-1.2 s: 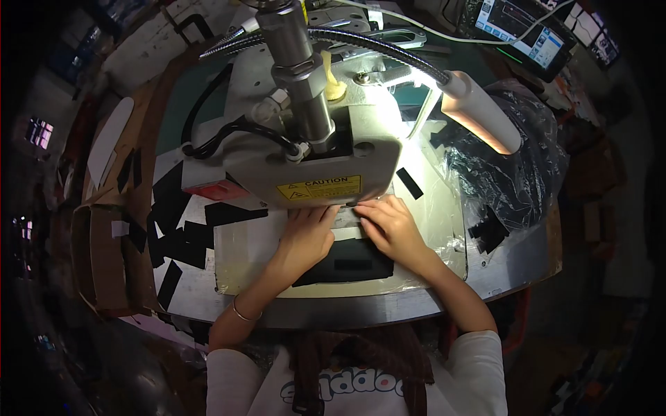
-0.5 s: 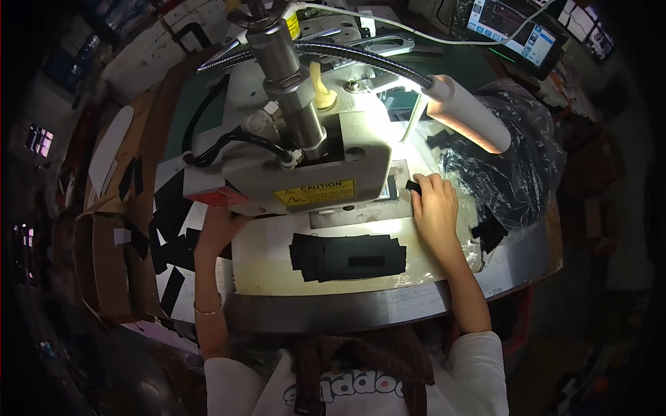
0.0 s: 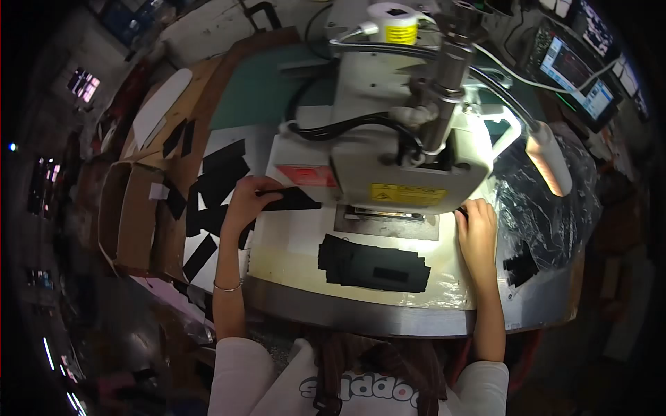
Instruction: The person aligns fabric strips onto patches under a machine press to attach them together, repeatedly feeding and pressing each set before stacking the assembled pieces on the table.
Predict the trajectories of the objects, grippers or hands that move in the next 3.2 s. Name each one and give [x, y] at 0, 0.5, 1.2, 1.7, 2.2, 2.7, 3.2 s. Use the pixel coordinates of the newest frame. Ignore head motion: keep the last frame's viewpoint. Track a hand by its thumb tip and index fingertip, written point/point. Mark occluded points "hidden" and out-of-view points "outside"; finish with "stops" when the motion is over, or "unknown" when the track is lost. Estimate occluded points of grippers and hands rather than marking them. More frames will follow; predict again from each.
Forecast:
large black fabric patch: [288, 199] [327, 241] [330, 237] [354, 259] [401, 219] [403, 217] hidden
small black fabric strip: [462, 212] hidden hidden [478, 219] stops
left hand: [278, 196]/[277, 186] [321, 234]/[328, 224] [323, 231]/[328, 220] [348, 250]/[355, 242] [344, 229]/[359, 218] [344, 235]/[355, 230] [345, 233]/[355, 230]
right hand: [459, 214]/[462, 205] [463, 208]/[464, 200] [439, 205]/[444, 195] [445, 269]/[457, 247] [439, 211]/[446, 220] [440, 217]/[446, 213] [476, 223]/[480, 214]

